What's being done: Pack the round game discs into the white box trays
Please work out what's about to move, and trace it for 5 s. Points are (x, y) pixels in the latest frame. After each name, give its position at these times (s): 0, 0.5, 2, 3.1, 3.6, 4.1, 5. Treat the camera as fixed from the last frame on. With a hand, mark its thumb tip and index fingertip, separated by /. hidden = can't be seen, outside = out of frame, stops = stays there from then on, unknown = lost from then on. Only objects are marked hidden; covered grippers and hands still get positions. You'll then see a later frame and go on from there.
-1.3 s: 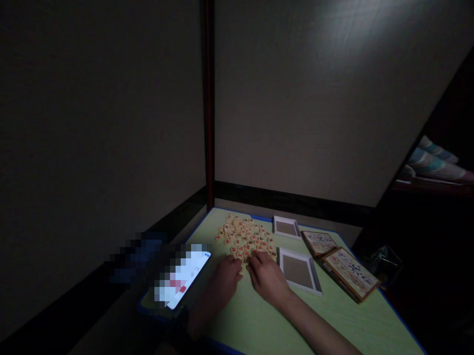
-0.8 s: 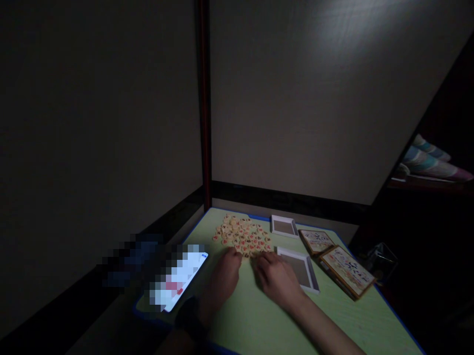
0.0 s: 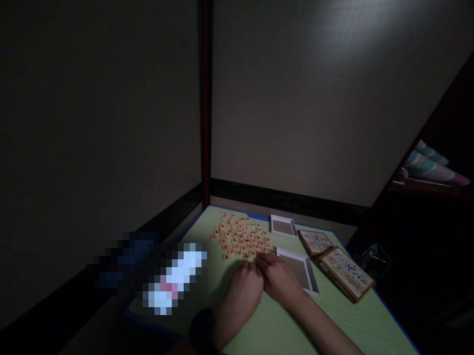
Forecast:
left hand: (252, 278)/(258, 275) (223, 245)/(228, 249) (209, 238)/(213, 237) (223, 232)/(227, 234) (226, 237)/(233, 236) (224, 234)/(231, 234) (226, 232)/(230, 234)
right hand: (261, 271)/(254, 268) (260, 270)/(251, 267) (250, 281)/(242, 282) stops

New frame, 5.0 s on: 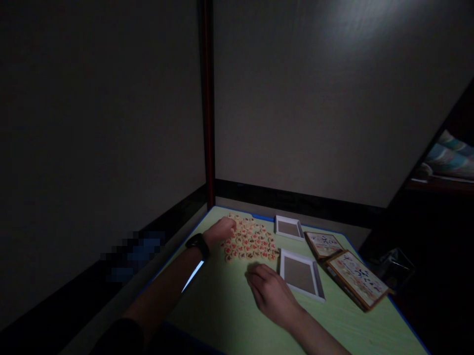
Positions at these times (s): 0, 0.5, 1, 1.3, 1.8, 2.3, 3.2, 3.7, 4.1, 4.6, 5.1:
round wooden game disc: hidden hidden hidden hidden hidden hidden hidden (242, 223) (248, 229) (257, 238) (219, 236)
left hand: (230, 232)/(233, 235) (222, 232)/(226, 237) (222, 235)/(224, 241) (221, 239)/(222, 240) (230, 258)/(233, 260) (246, 269)/(249, 274) (274, 283)/(273, 281) (277, 289)/(277, 283) (252, 239)/(251, 229) (254, 241)/(258, 234) (210, 242)/(217, 241)
right hand: (252, 282)/(244, 282) (252, 282)/(245, 283) (252, 281)/(245, 282) (252, 281)/(244, 282) (251, 278)/(244, 268) (255, 276)/(247, 271) (247, 228)/(242, 228) (247, 227)/(241, 229) (245, 223)/(245, 223) (256, 235)/(257, 230) unknown

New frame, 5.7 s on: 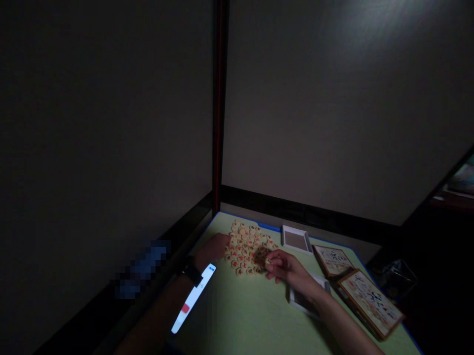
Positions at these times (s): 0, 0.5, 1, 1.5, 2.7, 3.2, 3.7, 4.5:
round wooden game disc: (268, 262) (229, 266) (228, 268) (228, 263) stops
left hand: (224, 251)/(228, 251) (227, 252)/(229, 251) (221, 247)/(224, 251) (228, 239)/(232, 240) (233, 240)/(236, 241) unknown
right hand: (264, 268)/(267, 262) (230, 271)/(226, 263) (231, 274)/(223, 268) (223, 289)/(222, 295) (225, 284)/(223, 290) (226, 284)/(222, 289) (226, 285)/(223, 290) (240, 256)/(235, 260)

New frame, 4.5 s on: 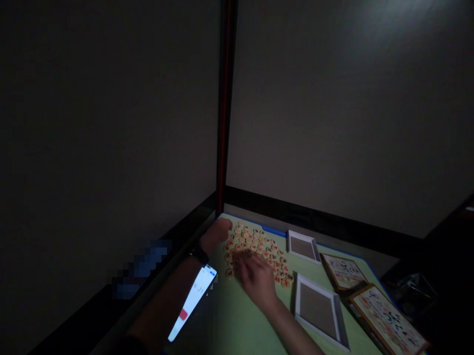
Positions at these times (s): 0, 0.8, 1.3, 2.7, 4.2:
round wooden game disc: hidden hidden (236, 230) (221, 248) hidden
left hand: (225, 231)/(231, 231) (221, 243)/(226, 243) (223, 238)/(227, 240) (219, 244)/(221, 244) (217, 245)/(221, 247)
right hand: (243, 262)/(237, 264) (239, 236)/(236, 238) (240, 235)/(234, 235) (218, 255)/(219, 253) (233, 237)/(235, 231)

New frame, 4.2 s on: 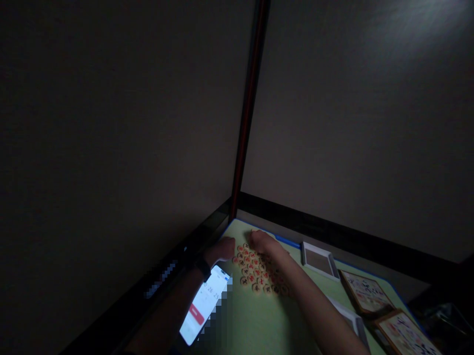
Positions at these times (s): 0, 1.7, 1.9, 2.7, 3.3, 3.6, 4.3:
round wooden game disc: (251, 240) (253, 242) (249, 244) (249, 242) (231, 250) (232, 252) hidden
left hand: (230, 251)/(234, 253) (230, 253)/(235, 252) (228, 250)/(235, 252) (248, 246)/(250, 246) (225, 251)/(230, 252) (227, 256)/(230, 257) (225, 256)/(230, 257)

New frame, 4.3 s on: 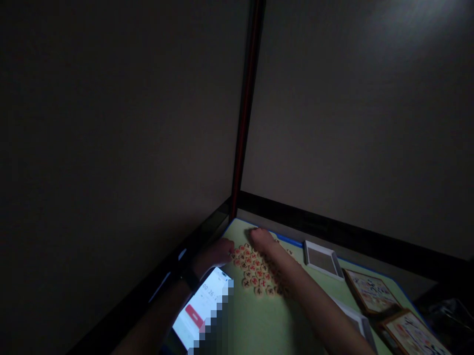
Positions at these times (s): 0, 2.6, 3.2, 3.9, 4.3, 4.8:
left hand: (226, 257)/(231, 258) (298, 318)/(299, 310) (296, 318)/(299, 312) (299, 321)/(300, 314) stops
right hand: (254, 240)/(249, 239) (262, 240)/(262, 237) (252, 241)/(252, 237) (274, 245)/(267, 247) (268, 239)/(262, 238) (268, 240)/(261, 243)

